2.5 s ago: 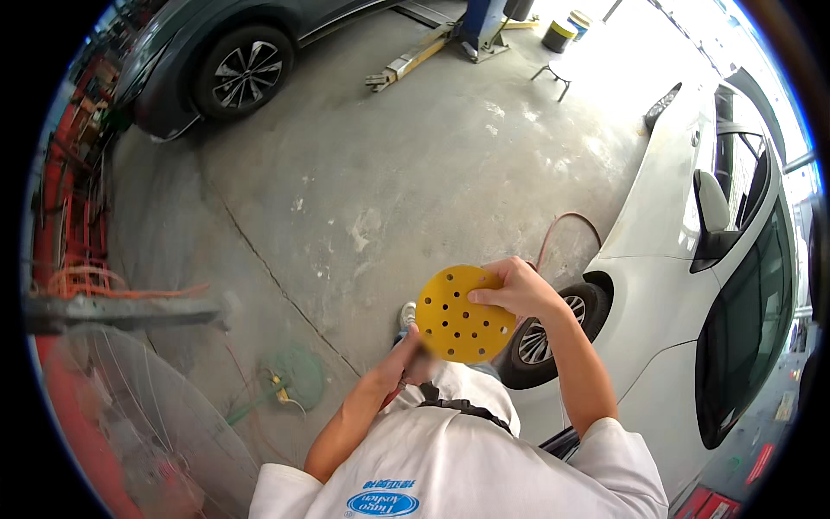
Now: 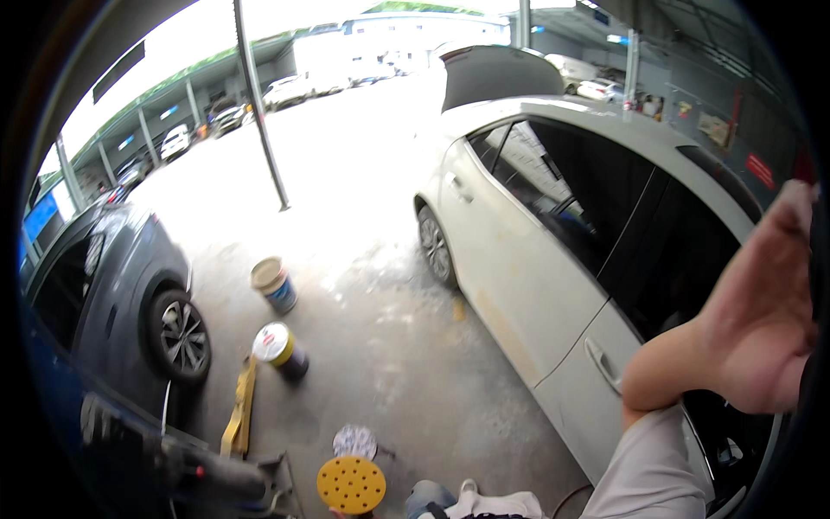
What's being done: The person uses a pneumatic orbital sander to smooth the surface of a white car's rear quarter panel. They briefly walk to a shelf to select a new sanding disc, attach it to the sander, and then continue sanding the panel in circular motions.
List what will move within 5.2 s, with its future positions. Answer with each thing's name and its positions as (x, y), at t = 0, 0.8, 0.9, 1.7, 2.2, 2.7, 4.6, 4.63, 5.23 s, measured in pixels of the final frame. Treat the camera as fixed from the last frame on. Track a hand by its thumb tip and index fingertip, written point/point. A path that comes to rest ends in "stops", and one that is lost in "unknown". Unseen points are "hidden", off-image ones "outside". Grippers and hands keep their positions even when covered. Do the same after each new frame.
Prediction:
pneumatic orbital sander with yellow disc: (351, 485) (320, 327) (322, 313) (301, 260) (279, 254) (312, 216) (426, 296) (432, 297) (455, 277)
red air hose: (571, 494) hidden hidden hidden (301, 247) (355, 188) (391, 257) (396, 261) (420, 274)
left hand: (324, 496)/(370, 499) (298, 341)/(334, 346) (301, 328)/(335, 331) (293, 270)/(320, 266) (294, 258)/(300, 248) (338, 202)/(316, 206) (402, 234)/(401, 228) (403, 237)/(402, 231) (440, 195)/(445, 186)

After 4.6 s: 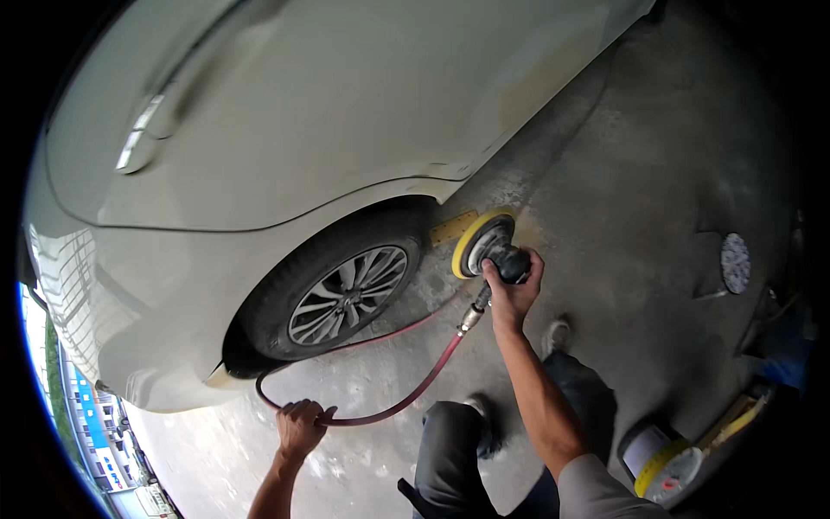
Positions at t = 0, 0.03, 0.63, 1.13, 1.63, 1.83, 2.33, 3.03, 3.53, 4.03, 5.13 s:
pneumatic orbital sander with yellow disc: (490, 249) (482, 239) (418, 192) (423, 180) (377, 192) (427, 193) (457, 197) (479, 177) (499, 100) (475, 110) (492, 137)
red air hose: (393, 410) (394, 395) (437, 303) (449, 307) (444, 342) (433, 313) (408, 304) (445, 300) (491, 254) (490, 263) (463, 287)
left hand: (332, 406)/(317, 415) (337, 399)/(323, 409) (179, 291)/(147, 264) (159, 260)/(128, 220) (155, 259)/(128, 216) (154, 260)/(124, 219) (150, 256)/(120, 216) (153, 253)/(126, 213) (158, 262)/(127, 227) (159, 260)/(127, 227) (165, 251)/(133, 218)
right hand: (486, 263)/(518, 250) (476, 251)/(508, 237) (407, 211)/(439, 191) (414, 196)/(444, 177) (362, 234)/(390, 197) (424, 205)/(446, 199) (462, 194)/(472, 198) (479, 178)/(499, 177) (492, 106)/(521, 98) (465, 125)/(494, 111) (493, 141)/(512, 139)

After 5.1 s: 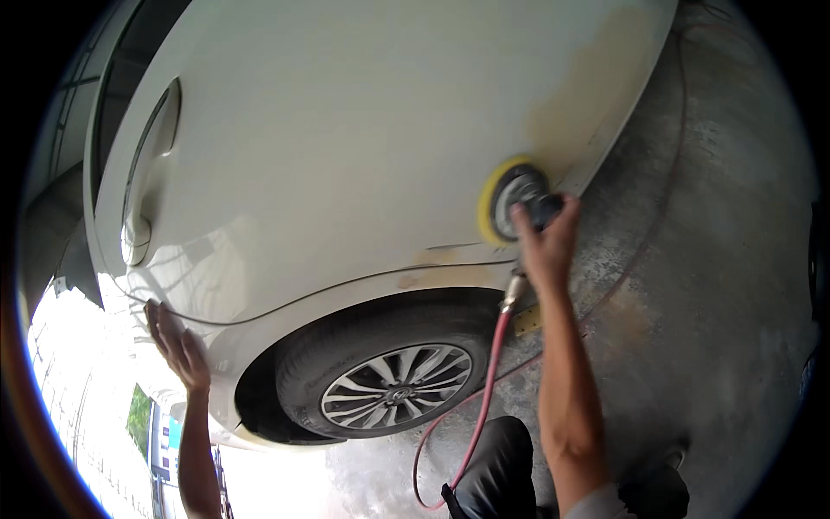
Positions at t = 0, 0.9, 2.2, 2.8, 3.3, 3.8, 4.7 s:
pneumatic orbital sander with yellow disc: (519, 201) (475, 134) (352, 267) (363, 319) (374, 216) (399, 167) (517, 49)
red air hose: (485, 409) (505, 325) (432, 485) (441, 497) (413, 485) (421, 465) (641, 266)
left hand: (181, 332)/(160, 304) (184, 358)/(162, 329) (188, 339)/(168, 312) (187, 341)/(166, 314) (191, 341)/(170, 316) (188, 344)/(167, 321) (203, 275)/(163, 270)
right hand: (519, 206)/(551, 197) (469, 162)/(511, 122) (384, 322)/(349, 270) (381, 369)/(362, 332) (388, 252)/(388, 201) (412, 205)/(420, 151) (519, 70)/(546, 42)

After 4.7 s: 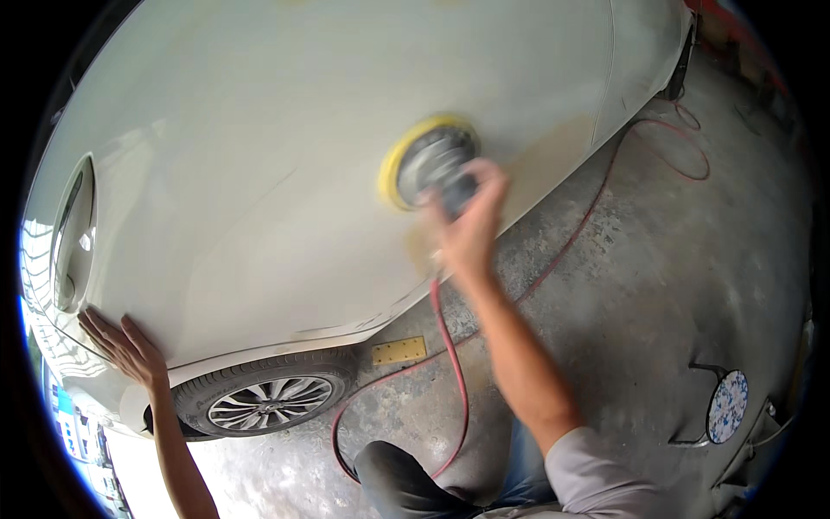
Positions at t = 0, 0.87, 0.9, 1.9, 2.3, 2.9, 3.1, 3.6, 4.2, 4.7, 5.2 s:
pneumatic orbital sander with yellow disc: (434, 167) (497, 115) (521, 105) (528, 107) (409, 146) (532, 141) (424, 192) (386, 183) (293, 269) (496, 131) (524, 81)
red air hose: (463, 396) (546, 298) (541, 290) (549, 306) (532, 396) (495, 384) (488, 399) (468, 419) (467, 500) (535, 370) (635, 286)
right hand: (426, 192)/(467, 168) (492, 142)/(527, 115) (517, 122)/(551, 103) (526, 121)/(557, 106) (403, 180)/(438, 141) (536, 137)/(564, 137) (418, 215)/(458, 187) (384, 208)/(418, 174) (301, 306)/(300, 276) (484, 147)/(527, 128) (514, 120)/(541, 81)

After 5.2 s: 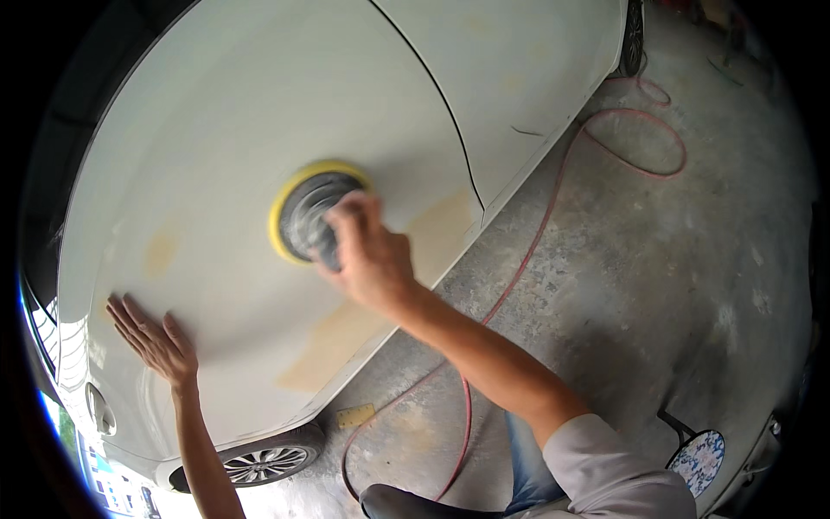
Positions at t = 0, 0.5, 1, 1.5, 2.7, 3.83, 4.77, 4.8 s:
pneumatic orbital sander with yellow disc: (322, 215) (426, 179) (443, 164) (433, 132) (426, 122) (243, 315) (284, 254) (300, 237)
red air hose: (467, 428) (485, 354) (491, 334) (481, 316) (461, 375) (381, 470) (445, 466) (452, 458)
left hand: (162, 314)/(122, 294) (165, 304)/(127, 282) (167, 300)/(130, 277) (170, 298)/(132, 275) (436, 434)/(425, 421) (352, 501)/(350, 488) (356, 496)/(353, 484) (357, 496)/(354, 484)
right hand: (326, 259)/(333, 214) (422, 201)/(451, 172) (438, 181)/(470, 154) (429, 152)/(462, 121) (435, 120)/(459, 101) (257, 337)/(237, 318) (295, 286)/(297, 247) (307, 267)/(317, 226)

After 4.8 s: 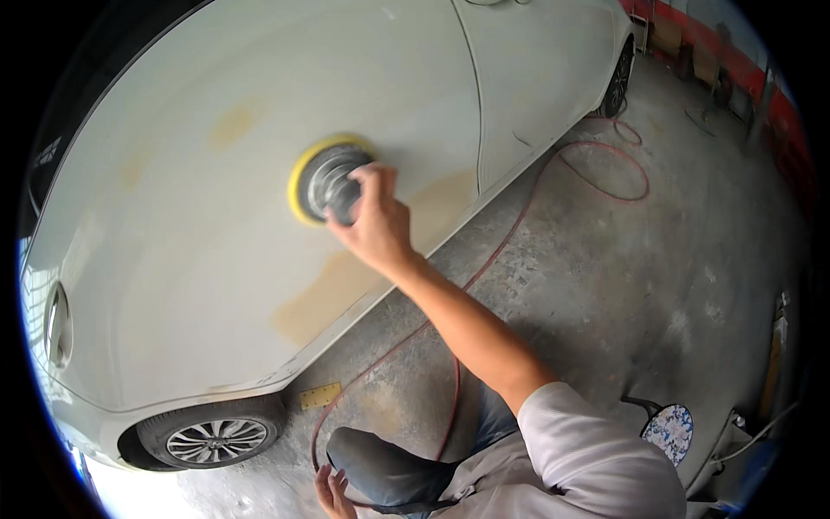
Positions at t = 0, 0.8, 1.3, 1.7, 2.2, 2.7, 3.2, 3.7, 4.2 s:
pneumatic orbital sander with yellow disc: (335, 183) (473, 139) (478, 201) (454, 208) (394, 250) (401, 226) (426, 216) (467, 177) (473, 169)
red air hose: (455, 405) (497, 308) (463, 373) (442, 389) (446, 375) (426, 369) (453, 371) (465, 347) (477, 343)
left hand: (332, 475)/(327, 464) (182, 323)/(125, 298) (194, 312)/(135, 283) (256, 335)/(215, 319) (396, 336)/(390, 332) (404, 335)/(399, 341) (422, 330)/(424, 343) (435, 303)/(431, 317) (442, 301)/(438, 308)
right hand: (332, 213)/(356, 174) (474, 144)/(497, 136) (482, 194)/(506, 185) (452, 220)/(483, 206) (395, 266)/(425, 244) (391, 258)/(418, 224) (416, 239)/(442, 212) (462, 186)/(487, 174) (472, 173)/(492, 166)

